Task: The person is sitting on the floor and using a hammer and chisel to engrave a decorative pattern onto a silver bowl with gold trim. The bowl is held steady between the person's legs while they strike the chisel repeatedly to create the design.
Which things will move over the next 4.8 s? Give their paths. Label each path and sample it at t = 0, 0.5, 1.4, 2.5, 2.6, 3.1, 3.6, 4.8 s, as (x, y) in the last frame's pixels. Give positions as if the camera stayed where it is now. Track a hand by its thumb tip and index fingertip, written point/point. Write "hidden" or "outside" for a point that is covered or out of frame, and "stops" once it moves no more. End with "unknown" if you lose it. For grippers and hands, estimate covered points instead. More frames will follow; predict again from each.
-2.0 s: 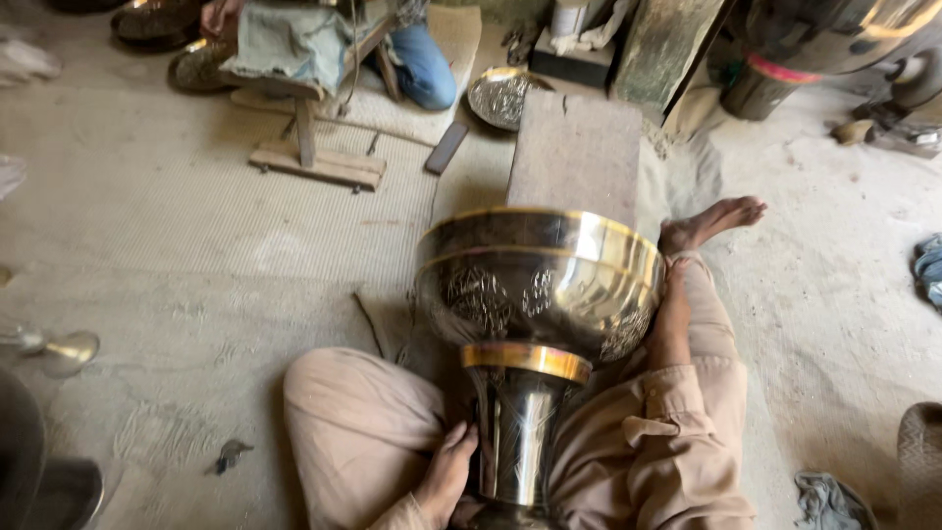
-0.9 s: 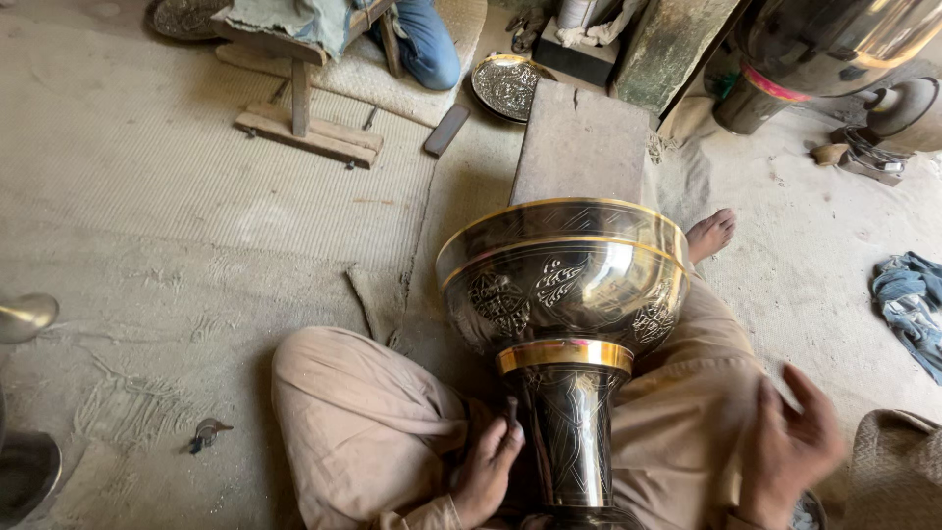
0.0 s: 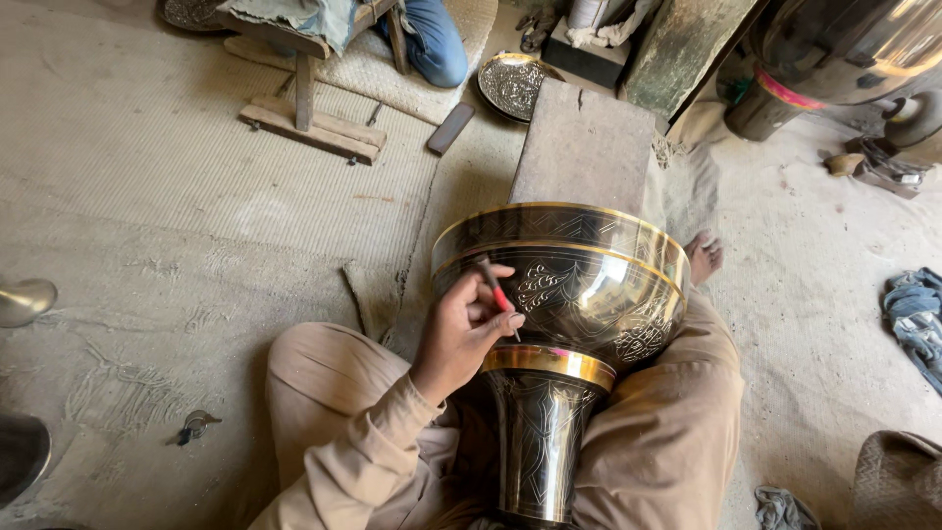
small chisel with red grip: (500, 299) (582, 275) (601, 288) (601, 297) (604, 298) (600, 298) (590, 309) (572, 300)
flat wooden mallet stick: hidden (821, 419) (758, 362) (748, 377) (720, 377) (714, 374) (704, 382) (739, 378)
left hand: (521, 317)/(511, 277) (580, 296)/(600, 241) (591, 305)/(626, 265) (590, 314)/(624, 280) (592, 316)/(627, 283) (588, 316)/(619, 284) (579, 324)/(608, 294) (568, 322)/(585, 287)
right hand: (716, 480)/(727, 467) (770, 453)/(810, 424) (739, 416)/(794, 364) (728, 429)/(787, 380) (726, 432)/(765, 381) (733, 427)/(762, 385) (729, 437)/(766, 390) (733, 428)/(748, 383)

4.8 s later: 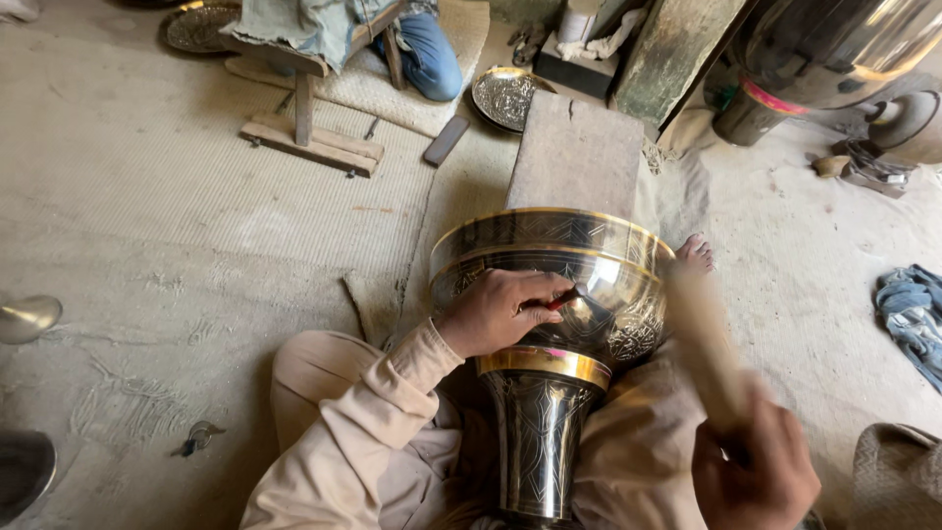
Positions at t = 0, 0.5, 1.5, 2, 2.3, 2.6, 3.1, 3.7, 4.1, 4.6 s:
small chisel with red grip: (559, 302) (549, 280) (588, 284) (568, 283) (545, 281) (521, 293) (542, 288) (569, 283) (596, 301) (599, 284)
flat wooden mallet stick: (718, 371) (705, 372) (726, 346) (723, 319) (680, 274) (670, 311) (629, 327) (720, 328) (708, 367) (760, 356)
left hand: (556, 323)/(571, 288) (561, 304)/(565, 272) (579, 306)/(608, 264) (573, 303)/(582, 259) (560, 296)/(552, 277) (541, 302)/(524, 291) (533, 309)/(521, 300) (575, 304)/(581, 264) (589, 322)/(614, 295) (591, 307)/(620, 271)
right hand: (715, 419)/(726, 375) (699, 427)/(735, 368) (741, 400)/(762, 341) (759, 350)/(751, 300) (731, 311)/(688, 252) (656, 310)/(598, 254) (619, 331)/(567, 277) (784, 364)/(751, 303) (734, 431)/(745, 368) (743, 406)/(780, 360)

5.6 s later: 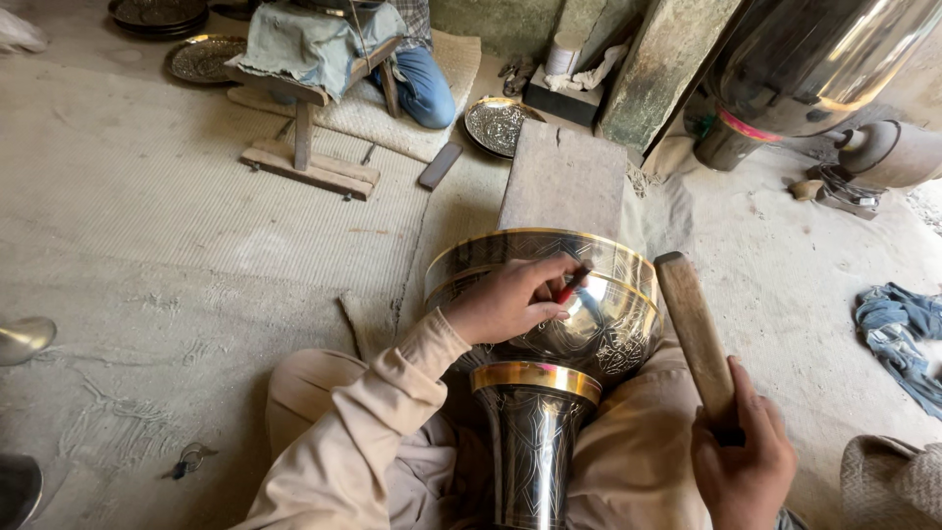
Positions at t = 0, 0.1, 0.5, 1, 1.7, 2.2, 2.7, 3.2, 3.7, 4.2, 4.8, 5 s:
small chisel with red grip: (568, 291) (560, 296) (568, 296) (570, 296) (549, 298) (511, 306) (519, 305) (527, 303) (576, 315) (574, 297) stops
flat wooden mallet stick: (709, 368) (685, 374) (738, 351) (722, 352) (712, 329) (640, 313) (594, 332) (669, 321) (746, 397) (713, 378) (724, 374) (701, 363)
left hand: (565, 316)/(585, 271) (562, 315)/(579, 270) (561, 315)/(585, 270) (562, 317)/(583, 275) (555, 317)/(559, 271) (530, 315)/(516, 309) (513, 325)/(506, 318) (541, 315)/(530, 305) (571, 330)/(598, 300) (563, 315)/(587, 274) (569, 323)/(592, 285) (568, 322)/(590, 283)
right hand: (705, 416)/(733, 360) (697, 414)/(712, 361) (720, 397)/(760, 350) (723, 389)/(734, 350) (724, 362)/(723, 322) (652, 316)/(603, 268) (593, 347)/(540, 291) (695, 323)/(648, 266) (732, 435)/(763, 397) (732, 415)/(749, 367) (720, 401)/(750, 369) (722, 402)/(734, 359)

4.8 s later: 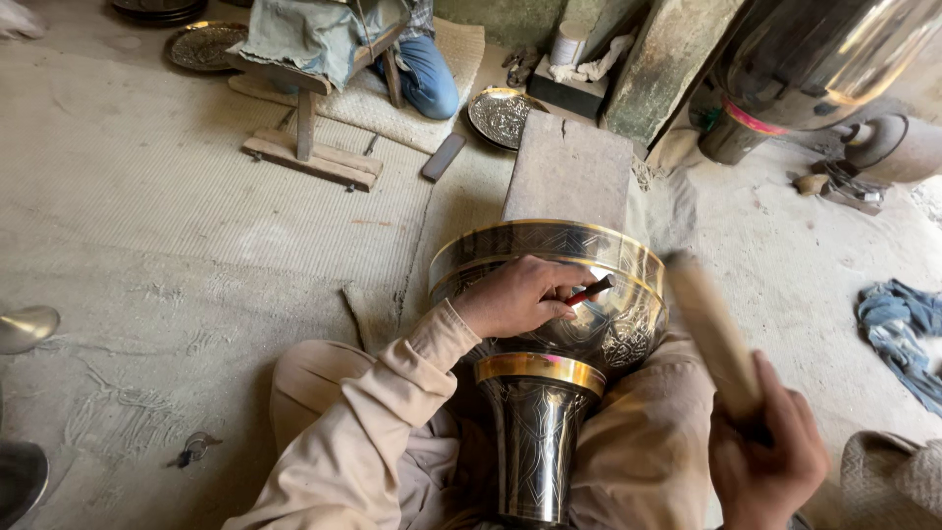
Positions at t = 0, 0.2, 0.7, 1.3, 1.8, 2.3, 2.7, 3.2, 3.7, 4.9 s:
small chisel with red grip: (581, 294) (580, 290) (554, 295) (561, 300) (540, 301) (522, 296) (558, 292) (569, 307) (520, 302) (580, 325)
flat wooden mallet stick: (730, 368) (707, 357) (686, 370) (689, 355) (675, 347) (671, 349) (690, 350) (685, 360) (760, 348) (696, 414)
left hand: (575, 315)/(599, 278) (574, 314)/(597, 275) (555, 317)/(564, 277) (555, 318)/(570, 283) (549, 317)/(549, 295) (538, 308)/(525, 299) (561, 312)/(567, 270) (565, 319)/(589, 290) (539, 311)/(526, 302) (568, 339)/(600, 323)
right hand: (725, 395)/(757, 364) (727, 396)/(741, 354) (707, 397)/(713, 352) (723, 384)/(730, 347) (710, 364)/(701, 320) (700, 357)/(659, 304) (721, 380)/(707, 323) (727, 392)/(736, 348) (728, 355)/(776, 326) (706, 461)/(746, 420)

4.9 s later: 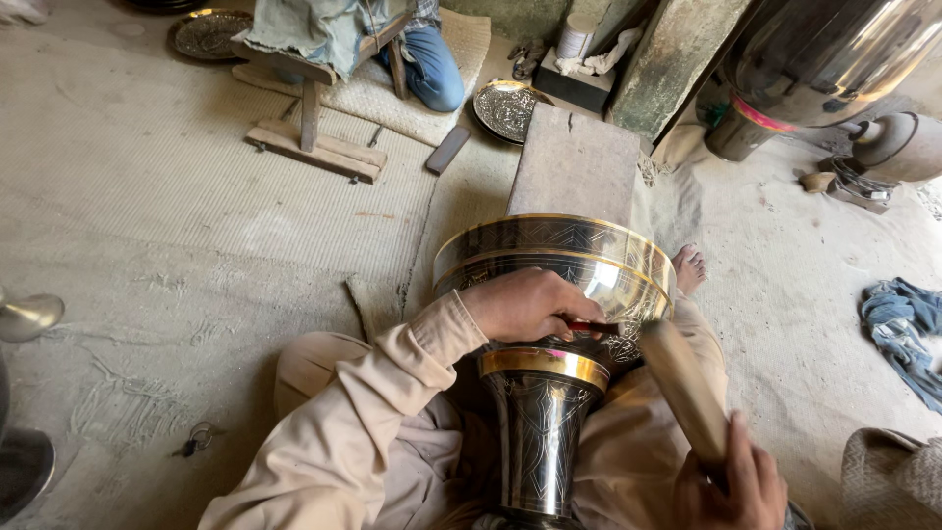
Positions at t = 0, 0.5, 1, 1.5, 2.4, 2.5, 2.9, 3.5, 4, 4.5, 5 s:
small chisel with red grip: (586, 325) (576, 290) (586, 297) (590, 318) (585, 312) (587, 316) (584, 308) (519, 292) (520, 297) (520, 301) (582, 292)
flat wooden mallet stick: (699, 417) (690, 408) (721, 381) (709, 418) (681, 407) (709, 408) (703, 383) (665, 298) (628, 295) (677, 323) (733, 356)
left hand: (574, 339)/(606, 324) (570, 311)/(594, 266) (575, 317)/(605, 282) (575, 329)/(614, 307) (570, 330)/(614, 302) (569, 328)/(613, 304) (570, 323)/(604, 297) (537, 303)/(524, 293) (521, 306)/(503, 289) (534, 305)/(528, 292) (575, 308)/(606, 273)
right hand: (708, 464)/(750, 424) (684, 460)/(719, 406) (702, 429)/(752, 384) (695, 454)/(739, 417) (699, 472)/(718, 410) (700, 452)/(738, 404) (726, 426)/(752, 385) (676, 308)/(619, 246) (603, 317)/(555, 256) (639, 341)/(608, 262) (740, 386)/(762, 341)

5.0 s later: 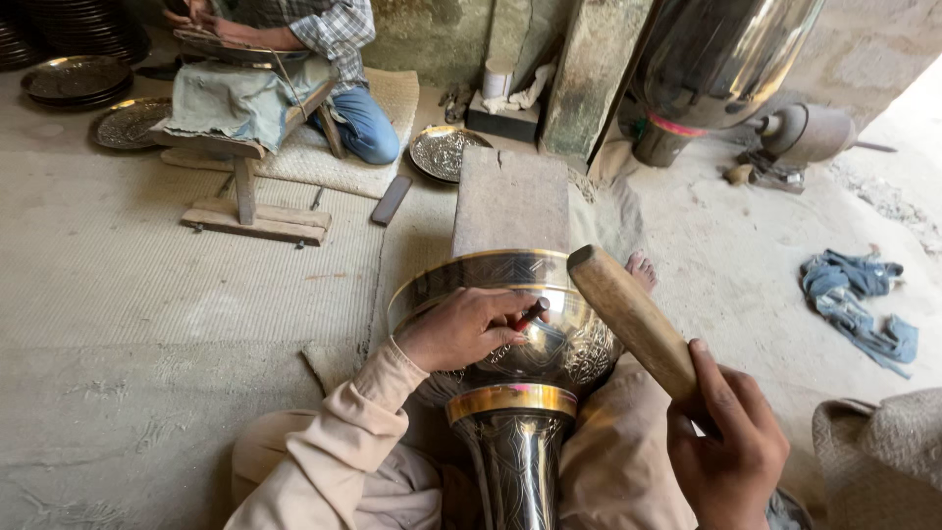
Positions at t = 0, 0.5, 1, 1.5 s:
small chisel with red grip: (524, 321) (538, 326) (533, 331) (339, 326)
flat wooden mallet stick: (670, 361) (664, 392) (650, 400) hidden
left hand: (521, 338)/(543, 299) (529, 351)/(556, 323) (529, 347)/(552, 321) (361, 328)/(349, 318)
right hand: (683, 388)/(691, 342) (681, 443)/(692, 390) (677, 449)/(688, 398) (676, 494)/(726, 468)

